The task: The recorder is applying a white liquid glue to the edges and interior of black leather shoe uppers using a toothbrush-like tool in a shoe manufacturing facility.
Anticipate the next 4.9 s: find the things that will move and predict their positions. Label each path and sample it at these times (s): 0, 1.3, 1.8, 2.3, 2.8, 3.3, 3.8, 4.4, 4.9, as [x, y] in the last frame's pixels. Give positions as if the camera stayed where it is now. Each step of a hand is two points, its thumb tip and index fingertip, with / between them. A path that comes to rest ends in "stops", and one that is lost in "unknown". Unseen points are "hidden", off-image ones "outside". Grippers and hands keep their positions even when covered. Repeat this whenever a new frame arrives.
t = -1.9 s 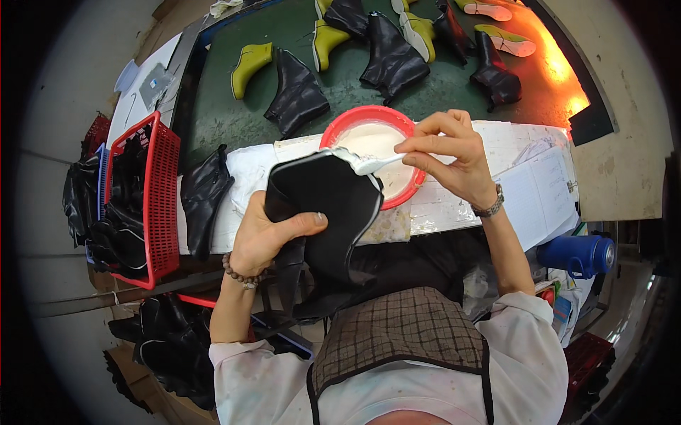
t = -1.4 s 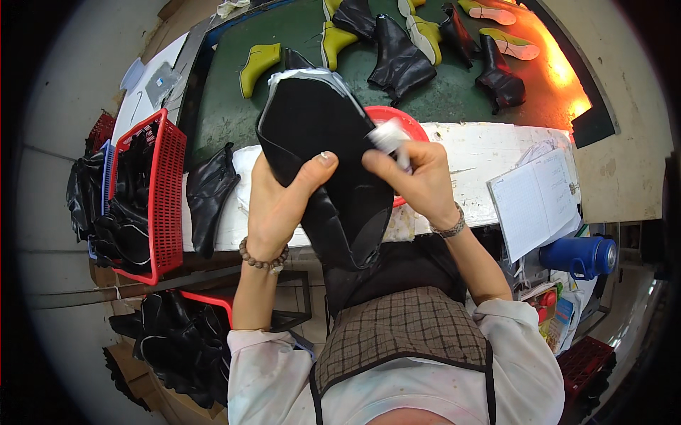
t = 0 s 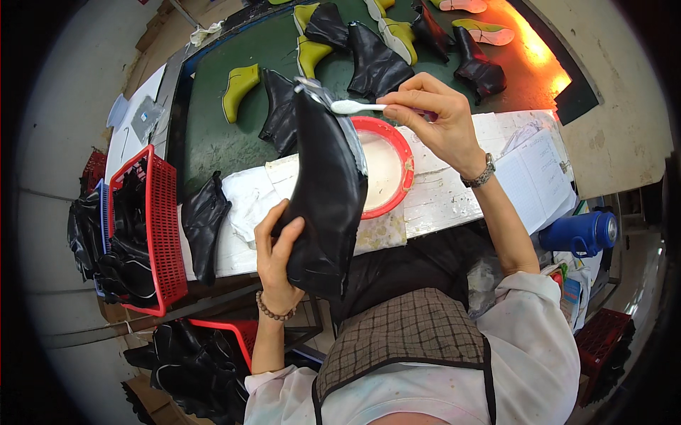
white and purple toothbrush: [372, 107] [377, 156] [382, 166] [392, 166] [377, 166] [339, 176] [345, 130] [425, 109] [427, 109]
black leather shoe upper: [325, 197] [297, 227] [297, 236] [295, 232] [310, 238] [347, 253] [308, 215] [255, 49] [279, 43]
black leather shoe upper: [279, 112] [279, 112] [279, 112] [279, 112] [279, 112] [279, 112] [279, 112] [279, 112] [300, 97]
left hand: [322, 250]/[299, 215] [260, 277]/[265, 259] [253, 279]/[251, 246] [254, 288]/[262, 267] [263, 289]/[274, 265] [299, 285]/[315, 264] [284, 268]/[305, 236] [255, 72]/[252, 76] [331, 142]/[324, 93]
right hand: [391, 114]/[388, 104] [389, 154]/[385, 142] [393, 166]/[387, 154] [408, 159]/[407, 155] [392, 168]/[388, 154] [357, 169]/[352, 158] [362, 126]/[357, 119] [426, 121]/[422, 122] [429, 121]/[425, 120]

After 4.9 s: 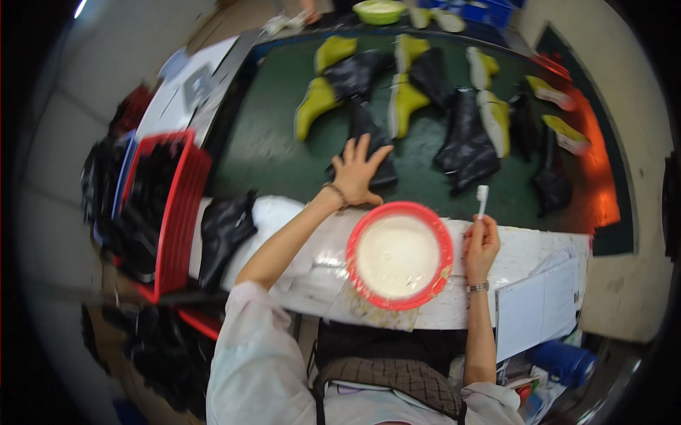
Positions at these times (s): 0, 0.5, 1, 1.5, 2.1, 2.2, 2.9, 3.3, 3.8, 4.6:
white and purple toothbrush: [482, 207] [483, 203] [457, 226] [435, 265] [394, 278] [395, 278] [335, 297] [366, 276] [437, 237] [409, 281]
black leather shoe upper: [226, 232] [230, 227] [221, 249] [297, 272] [316, 347] [316, 347] [318, 270] [317, 279] [343, 294] [333, 285]
black leather shoe upper: [365, 149] [360, 229] stops
left hand: [377, 200]/[389, 149] [247, 229]/[223, 202] [213, 251]/[222, 253] [320, 260]/[293, 215] [329, 315]/[328, 305] [330, 316]/[330, 306] [320, 213]/[298, 170] [328, 303]/[278, 236] [322, 313]/[304, 269] [332, 306]/[289, 268]
right hand: [479, 220]/[475, 217] [481, 216]/[476, 215] [469, 234]/[467, 228] [444, 273]/[449, 270] [415, 283]/[413, 273] [416, 283]/[414, 272] [336, 309]/[342, 288] [369, 294]/[376, 274] [445, 248]/[449, 238] [421, 288]/[424, 277]

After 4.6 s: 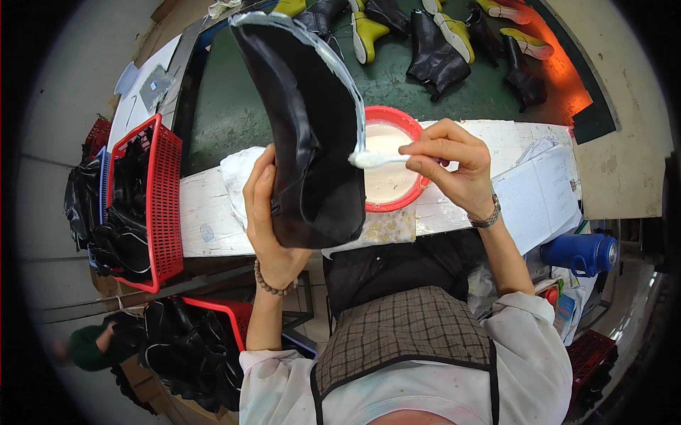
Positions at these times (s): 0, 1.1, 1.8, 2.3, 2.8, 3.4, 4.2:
white and purple toothbrush: [394, 158] [389, 137] [362, 142] [370, 159] [356, 164] [426, 131] [445, 147]
black leather shoe upper: [311, 143] [296, 203] [331, 222] [360, 243] [365, 245] [279, 197] [275, 104]
left hand: [325, 212]/[268, 165] [257, 267]/[256, 220] [274, 278]/[283, 220] [291, 285]/[323, 247] [295, 287]/[326, 245] [262, 269]/[264, 218] [280, 147]/[273, 132]
right hand: [408, 164]/[406, 148] [407, 137]/[407, 127] [386, 139]/[379, 126] [393, 155]/[388, 141] [377, 159]/[371, 142] [435, 139]/[433, 136] [452, 134]/[452, 148]

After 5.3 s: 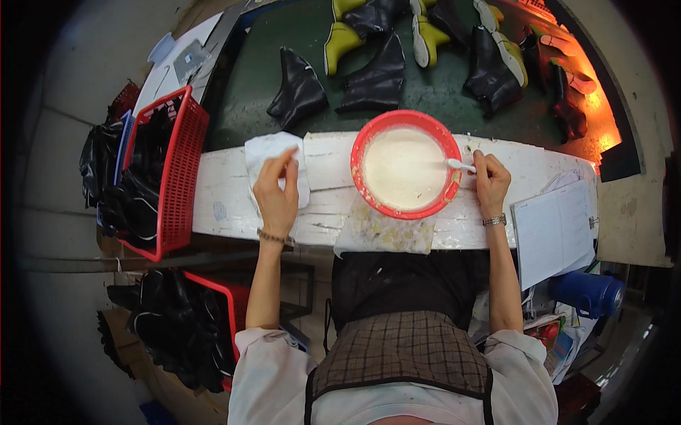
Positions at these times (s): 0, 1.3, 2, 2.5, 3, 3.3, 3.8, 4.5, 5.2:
white and purple toothbrush: [464, 166] [443, 159] [428, 164] [463, 157] [466, 158] [466, 159] [470, 159] [475, 164] [476, 164]
left hand: [296, 160]/[296, 153] [288, 172]/[282, 165] [288, 195]/[285, 190] [338, 261]/[352, 275] [367, 287]/[371, 267] [363, 287]/[366, 271] [363, 284]/[372, 272] [289, 174]/[289, 166] [146, 222]/[144, 213]
right hand: [478, 153]/[476, 169] [463, 150]/[461, 166] [453, 155]/[452, 169] [474, 149]/[470, 160] [476, 150]/[471, 161] [477, 151]/[471, 160] [479, 150]/[476, 163] [485, 153]/[482, 169] [485, 152]/[481, 170]

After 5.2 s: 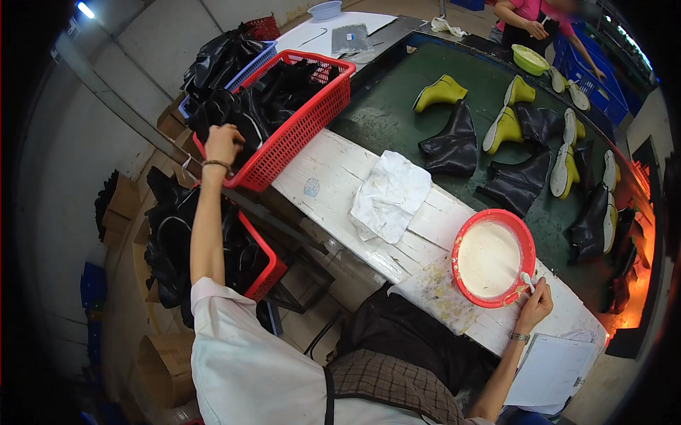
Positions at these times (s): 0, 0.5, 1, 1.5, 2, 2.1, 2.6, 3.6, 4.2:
white and purple toothbrush: [530, 284] [527, 282] [527, 278] [529, 279] [505, 264] [511, 267] [522, 264] [482, 245] [520, 282]
black leather shoe upper: [226, 115] [223, 72] [288, 132] [313, 136] hidden hidden hidden [431, 290] [409, 261]
left hand: [231, 145]/[235, 136] [166, 65]/[172, 53] [243, 71]/[254, 66] [272, 93]/[289, 87] [411, 105]/[419, 93] [443, 103]/[452, 95] [403, 130]/[423, 136] [419, 296]/[426, 272] [409, 281]/[422, 241]
right hand: [542, 278]/[530, 290] [541, 278]/[529, 290] [539, 275]/[529, 287] [542, 277]/[530, 289] [523, 265]/[514, 279] [526, 268]/[516, 282] [535, 268]/[521, 285] [462, 274]/[466, 268] [516, 294]/[525, 284]

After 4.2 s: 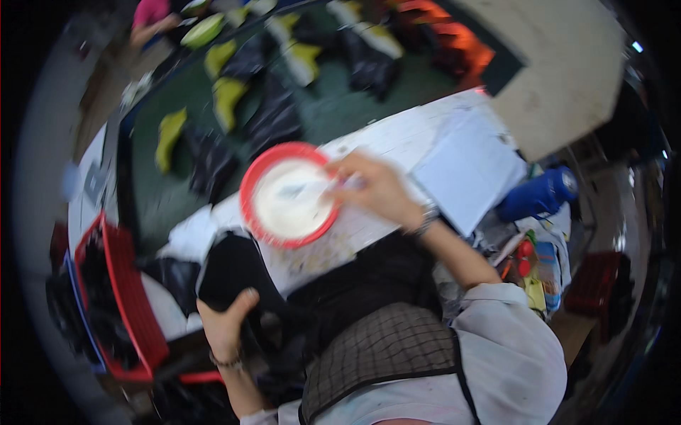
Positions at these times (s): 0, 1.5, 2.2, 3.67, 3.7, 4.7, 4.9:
white and purple toothbrush: [319, 186] [283, 216] [319, 179] [296, 159] [296, 164] [316, 183] [287, 206]
black leather shoe upper: [239, 287] [236, 229] [229, 240] [233, 211] [230, 211] [240, 271] [251, 272]
left hand: [256, 297]/[231, 265] [222, 222]/[218, 207] [263, 286]/[198, 258] [261, 270]/[200, 245] [259, 267]/[198, 243] [222, 333]/[222, 306] [225, 336]/[219, 301]
right hand: [328, 196]/[327, 180] [279, 228]/[282, 218] [331, 177]/[330, 169] [318, 173]/[311, 162] [317, 175]/[309, 163] [329, 180]/[329, 174] [308, 192]/[298, 179]

